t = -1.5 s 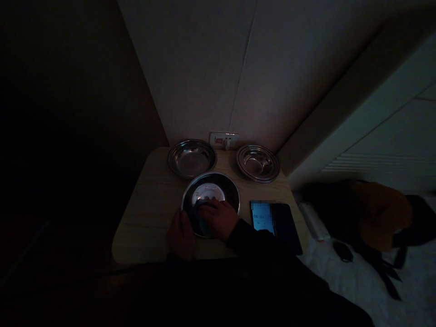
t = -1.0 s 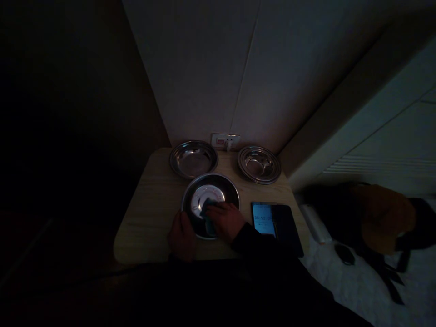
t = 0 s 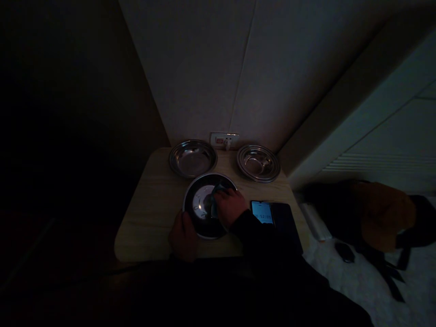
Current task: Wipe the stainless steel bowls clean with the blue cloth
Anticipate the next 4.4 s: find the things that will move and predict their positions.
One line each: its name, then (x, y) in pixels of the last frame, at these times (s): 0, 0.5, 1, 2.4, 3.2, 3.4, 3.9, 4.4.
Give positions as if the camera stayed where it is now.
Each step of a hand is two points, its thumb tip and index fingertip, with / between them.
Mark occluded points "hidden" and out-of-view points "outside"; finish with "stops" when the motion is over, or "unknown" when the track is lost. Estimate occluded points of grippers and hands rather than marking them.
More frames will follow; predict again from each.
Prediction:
blue cloth: (214, 203) (197, 217) (210, 203) (203, 228) (198, 230) (213, 226) (200, 228) (198, 231)
right hand: (217, 204)/(213, 199) (197, 216)/(191, 211) (213, 201)/(208, 193) (205, 239)/(200, 227) (197, 235)/(192, 221) (215, 238)/(212, 229) (205, 236)/(198, 223) (203, 238)/(196, 227)

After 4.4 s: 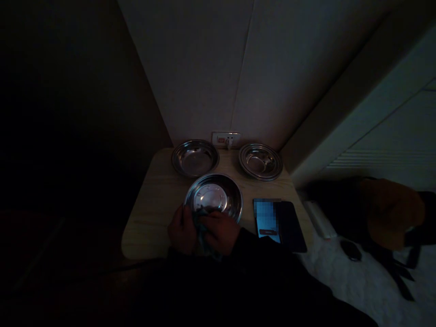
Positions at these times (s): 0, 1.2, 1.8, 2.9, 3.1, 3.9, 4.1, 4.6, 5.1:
blue cloth: (202, 229) (220, 225) (205, 220) (203, 212) (214, 220) (215, 221) (209, 218) (206, 217) (222, 223)
right hand: (207, 236)/(199, 225) (219, 232)/(213, 224) (212, 225)/(206, 217) (207, 220)/(201, 211) (216, 227)/(209, 218) (216, 228)/(209, 220) (213, 225)/(207, 217) (211, 224)/(204, 215) (223, 228)/(221, 223)

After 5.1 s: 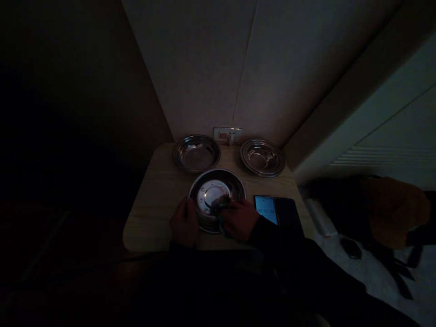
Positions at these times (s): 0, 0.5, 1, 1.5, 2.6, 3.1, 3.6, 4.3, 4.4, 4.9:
blue cloth: (222, 220) (219, 227) (218, 225) (212, 228) (207, 218) (204, 217) (204, 215) (214, 217) (206, 217) (201, 212)
left hand: (189, 201)/(191, 197) (187, 203)/(185, 195) (189, 209)/(187, 205) (189, 204)/(191, 200) (190, 200)/(193, 198) (187, 200)/(190, 198) stops
right hand: (223, 224)/(220, 219) (221, 234)/(214, 220) (222, 227)/(218, 213) (213, 232)/(207, 220) (212, 226)/(203, 217) (211, 226)/(203, 218) (210, 225)/(203, 217) (217, 225)/(209, 219) (212, 225)/(204, 219) (204, 215)/(198, 209)

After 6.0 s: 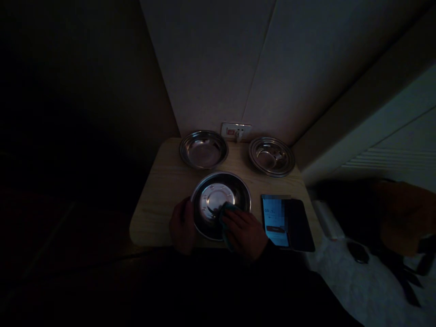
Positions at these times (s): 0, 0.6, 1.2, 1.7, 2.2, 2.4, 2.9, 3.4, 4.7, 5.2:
blue cloth: (226, 223) (208, 219) (209, 217) (229, 212) (220, 217) (227, 214) (221, 216) (220, 213) (226, 198) (212, 217)
left hand: (190, 203)/(191, 199) (194, 206)/(195, 213) (196, 198)/(200, 198) (195, 199)/(199, 200) (193, 200)/(196, 201) (195, 199)/(199, 200) (193, 201)/(196, 201) (194, 200)/(197, 201) (194, 200)/(200, 203) (193, 201)/(200, 206)
right hand: (227, 229)/(221, 217) (207, 228)/(200, 218) (210, 221)/(202, 214) (233, 226)/(229, 226) (225, 226)/(219, 226) (232, 224)/(227, 224) (223, 222)/(219, 223) (223, 221)/(218, 222) (227, 196)/(221, 196) (213, 214)/(206, 208)

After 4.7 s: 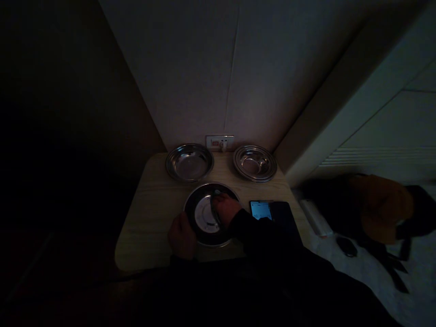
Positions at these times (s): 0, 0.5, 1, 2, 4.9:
stainless steel bowl: (212, 214) (212, 211) (213, 208) (212, 216) (187, 218)
blue cloth: (215, 208) (201, 230) (195, 227) (221, 208) (245, 211)
left hand: (183, 214)/(189, 217) (181, 215)/(189, 220) (184, 217)/(190, 217) (184, 211)/(187, 207) (172, 229)/(175, 228)
right hand: (216, 206)/(211, 207) (202, 227)/(195, 221) (193, 237)/(184, 226) (224, 207)/(218, 206) (247, 198)/(244, 196)

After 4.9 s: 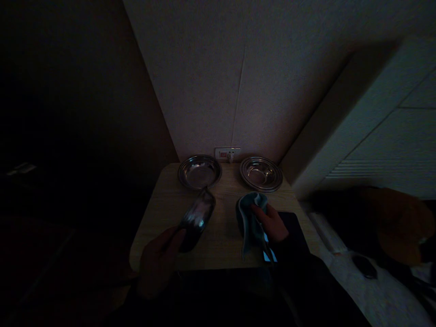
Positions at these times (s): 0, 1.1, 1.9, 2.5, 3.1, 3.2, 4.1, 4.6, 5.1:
stainless steel bowl: (197, 221) (211, 207) (221, 214) (227, 218) (215, 230) (216, 230) (216, 227) (215, 228) (208, 228)
blue cloth: (251, 218) (214, 209) (228, 220) (235, 226) (223, 244) (221, 237) (224, 233) (224, 230) (232, 234)
left hand: (184, 229)/(185, 230) (196, 215)/(204, 216) (210, 231)/(211, 224) (223, 235)/(221, 224) (203, 249)/(210, 237) (205, 252)/(209, 240) (204, 245)/(208, 238) (206, 246)/(208, 239) (191, 240)/(193, 232)
right hand: (252, 206)/(249, 204) (218, 216)/(214, 199) (231, 231)/(229, 215) (237, 234)/(233, 218) (218, 255)/(212, 241) (221, 242)/(217, 228) (220, 221)/(214, 215) (223, 212)/(216, 206) (239, 216)/(234, 208)

